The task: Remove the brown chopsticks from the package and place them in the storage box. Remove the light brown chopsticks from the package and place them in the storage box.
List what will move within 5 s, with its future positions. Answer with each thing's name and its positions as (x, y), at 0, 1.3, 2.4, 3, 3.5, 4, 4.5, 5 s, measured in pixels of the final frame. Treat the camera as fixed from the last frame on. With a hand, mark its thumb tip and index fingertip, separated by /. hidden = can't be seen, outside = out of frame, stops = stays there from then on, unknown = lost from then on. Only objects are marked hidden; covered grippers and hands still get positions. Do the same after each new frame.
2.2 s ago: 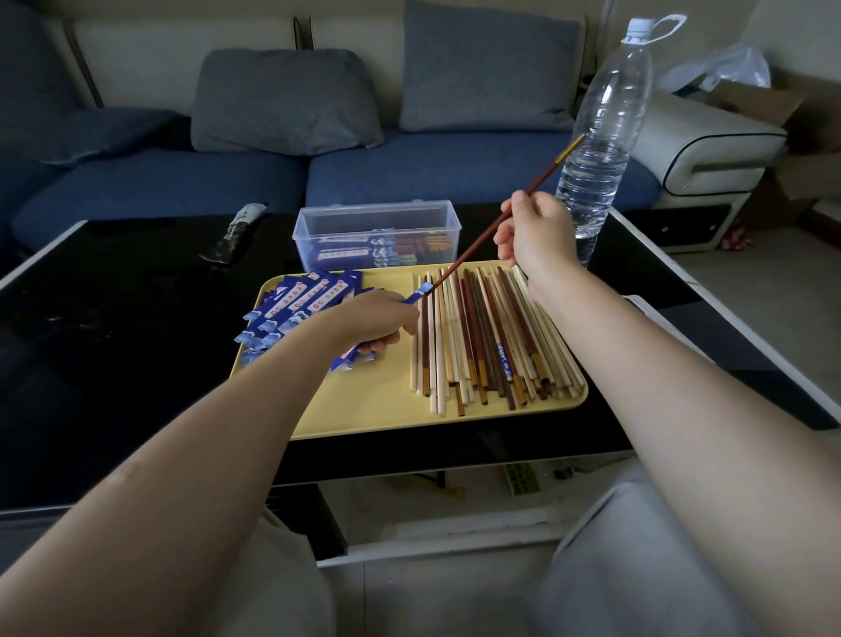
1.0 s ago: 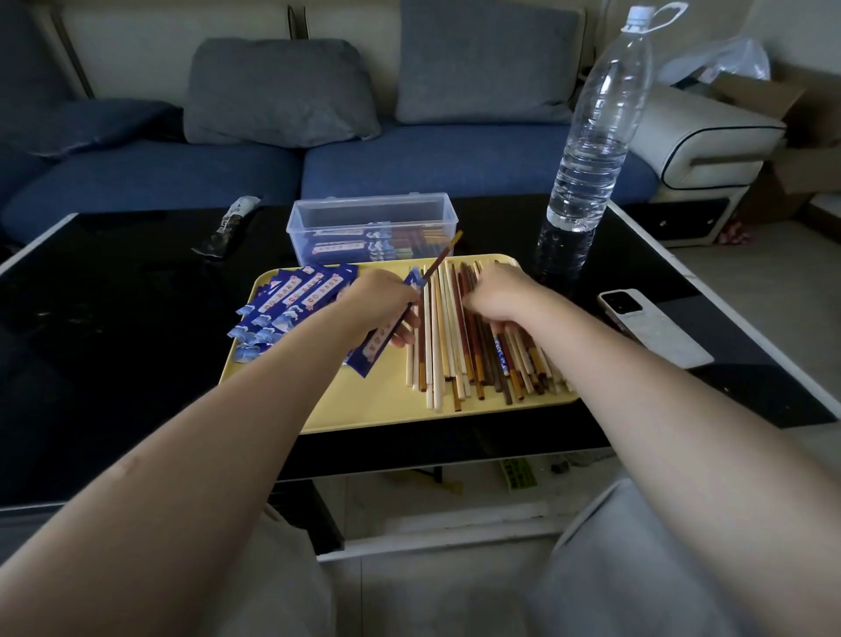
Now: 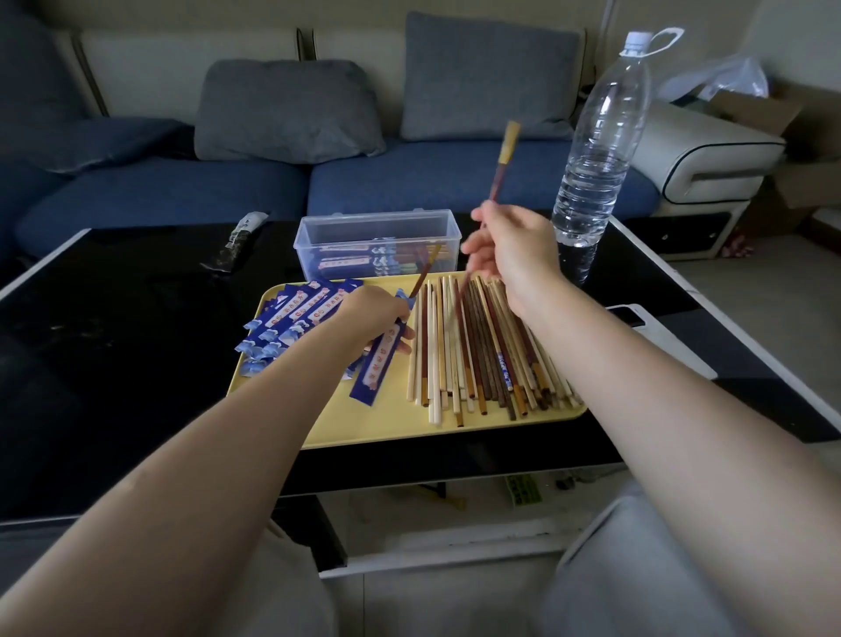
blue paper chopstick sleeve: (381, 352) (389, 336) (351, 244) (357, 250) (357, 250) (357, 250) hidden hidden
brown chopstick with gold end: (409, 301) (432, 301) (384, 231) hidden hidden hidden hidden hidden
brown chopstick with gold end: (484, 226) (438, 295) (385, 228) hidden hidden hidden hidden hidden
blue paper chopstick sleeve: hidden hidden hidden hidden (343, 332) (352, 310) (399, 266) (387, 325)
left hand: (405, 313)/(399, 316) (420, 308)/(421, 319) (358, 286)/(355, 304) (373, 342)/(359, 314) (354, 329)/(349, 299) (358, 314)/(373, 275) (388, 269)/(401, 251) (411, 301)/(402, 321)
right hand: (486, 210)/(474, 219) (505, 250)/(501, 248) (442, 204)/(447, 206) (447, 260)/(446, 263) (433, 287)/(428, 289) (443, 283)/(436, 288) (436, 277)/(425, 270) (470, 336)/(479, 337)

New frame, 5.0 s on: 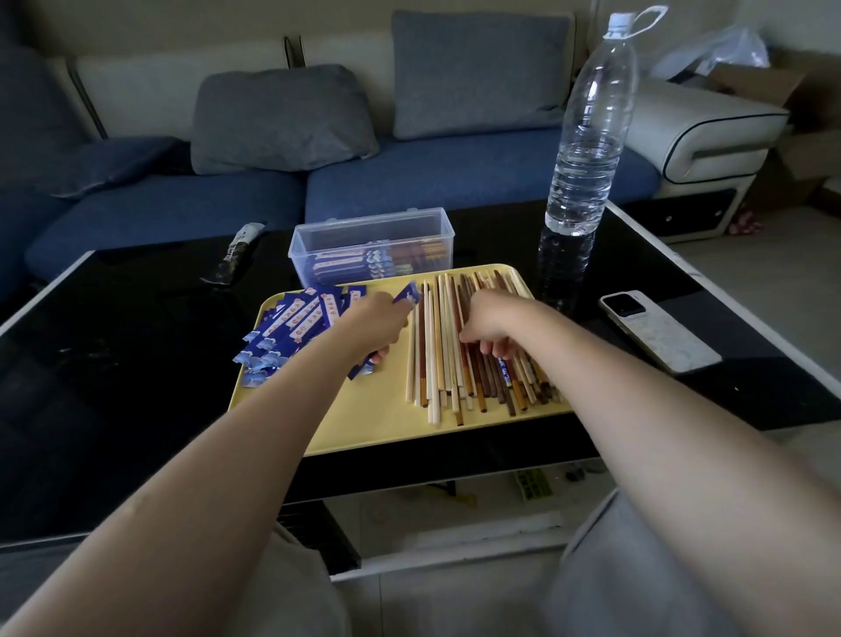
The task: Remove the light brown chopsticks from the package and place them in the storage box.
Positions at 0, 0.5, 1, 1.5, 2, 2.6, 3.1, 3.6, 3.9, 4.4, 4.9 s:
blue paper chopstick sleeve: (384, 328) (392, 353) (389, 346) (386, 346) (406, 325) (391, 358) (387, 361) (388, 361) (387, 363) (382, 358) (373, 357)
brown chopstick with gold end: hidden hidden (456, 244) (500, 228) (436, 275) (409, 324) (411, 323) (412, 322) (412, 322) (404, 315) (398, 317)
brown chopstick with gold end: hidden hidden hidden hidden hidden (460, 353) (460, 353) (448, 347) (450, 346) (441, 274) (468, 227)
left hand: (405, 302)/(398, 323) (418, 331)/(396, 347) (411, 327)/(400, 340) (412, 337)/(402, 342) (435, 306)/(423, 320) (411, 326)/(396, 341) (408, 326)/(393, 342) (406, 329)/(392, 345) (407, 329)/(388, 341) (395, 322)/(395, 329) (385, 319)/(394, 336)
right hand: (467, 334)/(477, 334) (447, 338)/(464, 339) (442, 243)/(429, 240) (529, 186)/(508, 203) (436, 266)/(434, 282) (461, 342)/(465, 342) (450, 336)/(466, 339) (441, 341)/(458, 341) (447, 342)/(458, 298) (442, 274)/(429, 273) (475, 207)/(461, 228)

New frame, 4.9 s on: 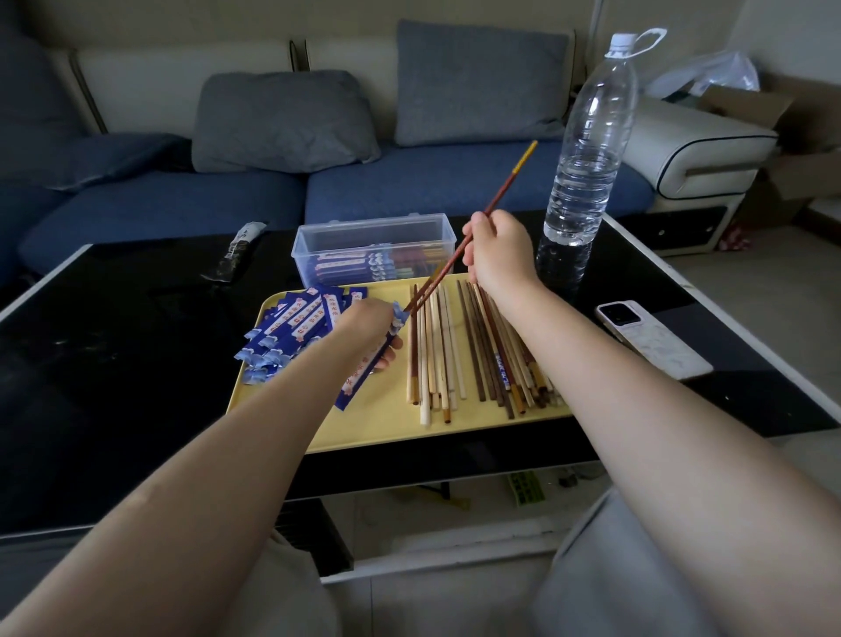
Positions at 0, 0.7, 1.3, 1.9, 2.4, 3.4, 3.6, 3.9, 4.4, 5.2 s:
blue paper chopstick sleeve: (372, 359) (386, 348) (365, 327) (390, 213) (352, 258) (352, 258) (352, 258) (352, 258) hidden hidden
brown chopstick with gold end: (399, 319) (419, 313) (407, 303) (425, 215) hidden hidden hidden hidden hidden hidden
brown chopstick with gold end: (472, 232) (448, 289) (408, 299) (424, 212) hidden hidden hidden hidden hidden hidden
blue paper chopstick sleeve: hidden hidden hidden hidden (370, 336) (370, 336) (370, 336) (377, 335) (381, 292) (382, 339)
left hand: (387, 321)/(396, 338) (402, 310)/(407, 337) (391, 291)/(397, 310) (355, 264)/(348, 248) (346, 294)/(342, 303) (378, 345)/(358, 342) (384, 342)/(363, 340) (387, 334)/(370, 329) (381, 275)/(387, 288) (401, 313)/(387, 330)
right hand: (479, 214)/(465, 234) (461, 252)/(484, 253) (469, 268)/(460, 266) (498, 215)/(485, 214) (433, 208)/(447, 199) (422, 288)/(411, 297) (430, 292)/(419, 304) (434, 295)/(422, 309) (403, 280)/(402, 291) (414, 353)/(432, 343)

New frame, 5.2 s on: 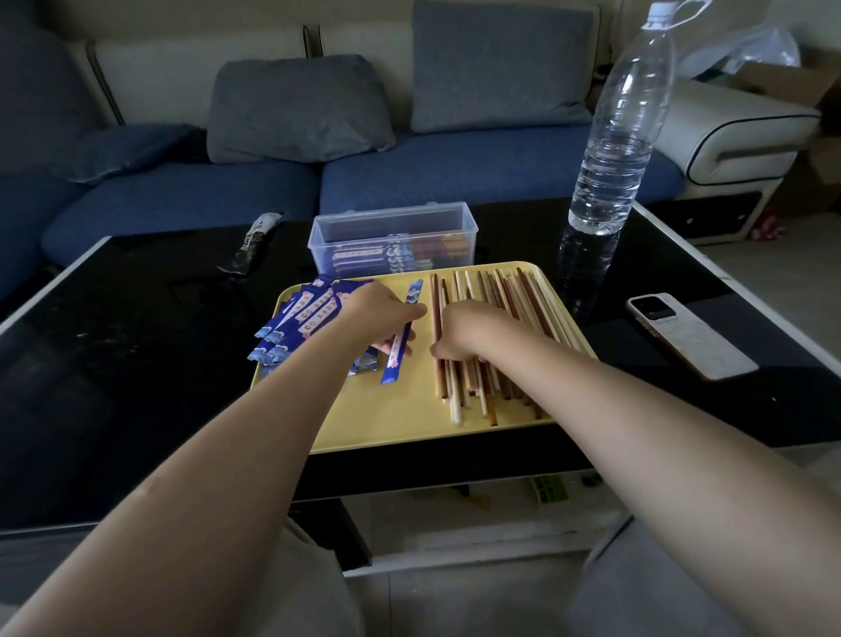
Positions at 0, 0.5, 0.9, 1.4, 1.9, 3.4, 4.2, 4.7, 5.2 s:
blue paper chopstick sleeve: (402, 334) (401, 343) (395, 347) (404, 342) (421, 322) (410, 351) (407, 353) (409, 348) (408, 344)
brown chopstick with gold end: (438, 335) (459, 301) (486, 255) (532, 224) (456, 266) (430, 311) (445, 310) (448, 304) (445, 299)
brown chopstick with gold end: hidden hidden hidden hidden hidden (500, 219) (501, 241) (485, 265) (445, 294)
left hand: (421, 306)/(407, 324) (425, 321)/(412, 336) (428, 334)/(420, 333) (441, 335)/(425, 341) (445, 280)/(444, 291) (424, 316)/(424, 316) (439, 313)/(446, 320) (442, 310)/(447, 316) (445, 301)/(447, 311)
right hand: (435, 348)/(453, 337) (466, 319)/(466, 311) (467, 259)/(461, 256) (552, 187)/(529, 212) (456, 250)/(449, 266) (496, 202)/(489, 223) (508, 217)/(496, 241) (486, 251)/(564, 184) (498, 240)/(494, 234)

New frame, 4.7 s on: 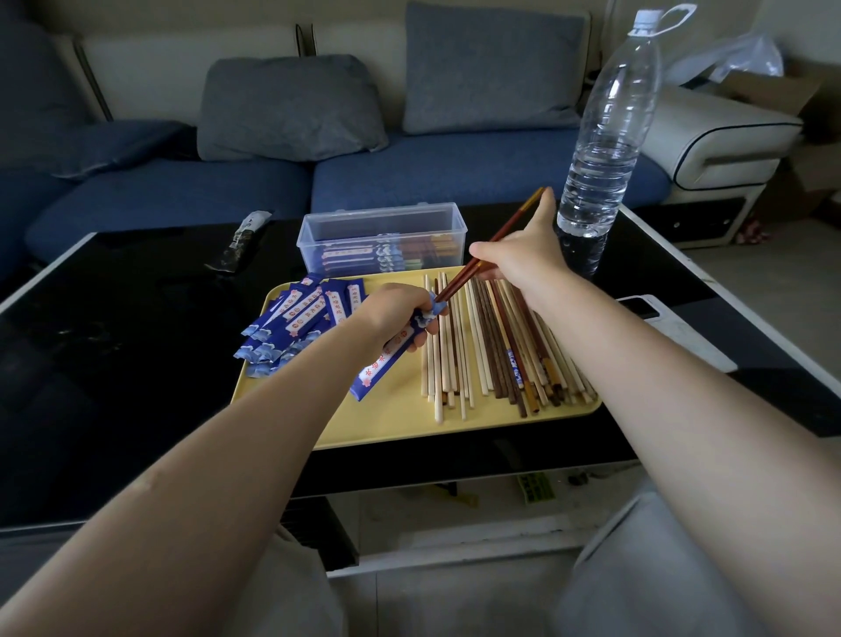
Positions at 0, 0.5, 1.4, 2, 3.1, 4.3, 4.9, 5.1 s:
blue paper chopstick sleeve: (397, 347) (396, 343) (384, 317) (386, 210) (359, 256) stops
brown chopstick with gold end: (435, 303) (433, 299) (416, 293) (426, 210) hidden hidden hidden hidden
brown chopstick with gold end: (473, 265) (433, 293) (416, 289) (426, 206) hidden hidden hidden hidden
blue paper chopstick sleeve: hidden hidden hidden hidden hidden (387, 284) (401, 337) (401, 340)
left hand: (430, 309)/(435, 316) (433, 301)/(435, 310) (416, 294)/(424, 303) (353, 244)/(357, 261) (359, 317)/(290, 287) (419, 295)/(413, 258) (447, 309)/(431, 319) (446, 312)/(432, 316)
right hand: (473, 251)/(551, 186) (485, 241)/(482, 234) (479, 253)/(476, 248) (494, 203)/(505, 202) (452, 280)/(450, 281) (408, 284)/(413, 289) (441, 329)/(449, 307) (453, 328)/(459, 324)

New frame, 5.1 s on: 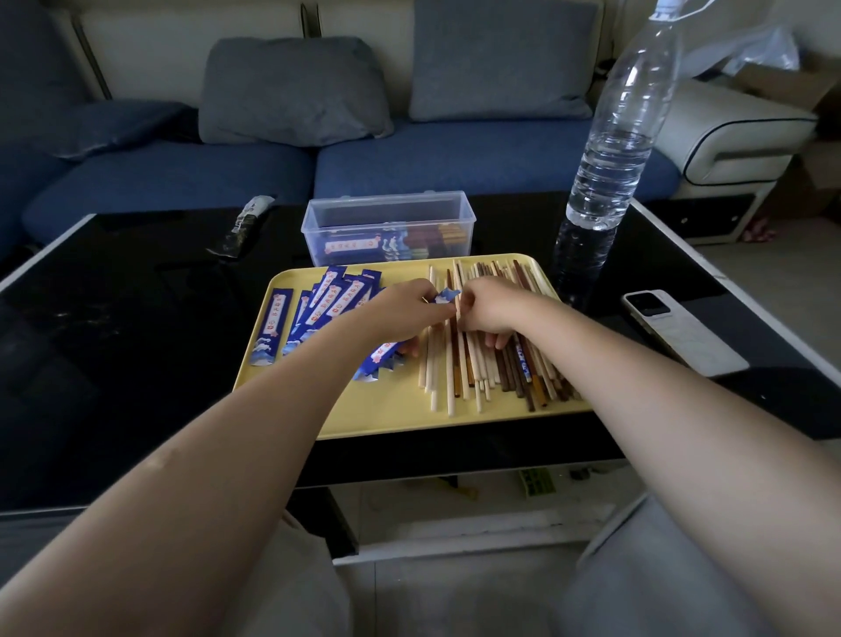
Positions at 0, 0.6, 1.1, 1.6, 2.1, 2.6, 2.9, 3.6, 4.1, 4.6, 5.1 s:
brown chopstick with gold end: hidden hidden hidden (438, 333) (438, 333) (435, 331) (447, 297) (534, 209) (494, 247) (446, 273) (415, 275)
left hand: (454, 303)/(439, 306) (456, 297)/(440, 310) (450, 293)/(432, 312) (437, 285)/(421, 305) (428, 285)/(417, 308) (430, 284)/(418, 306) (437, 283)/(421, 308) (441, 296)/(436, 303) (460, 296)/(458, 293) (452, 271)/(446, 285) (426, 283)/(421, 289)
right hand: (460, 319)/(466, 315) (446, 323)/(450, 321) (436, 331)/(444, 322) (442, 320)/(448, 314) (432, 322)/(437, 312) (427, 324)/(435, 312) (440, 305)/(450, 316) (547, 179)/(522, 209) (516, 217)/(495, 239) (461, 241)/(447, 274) (458, 323)/(463, 319)

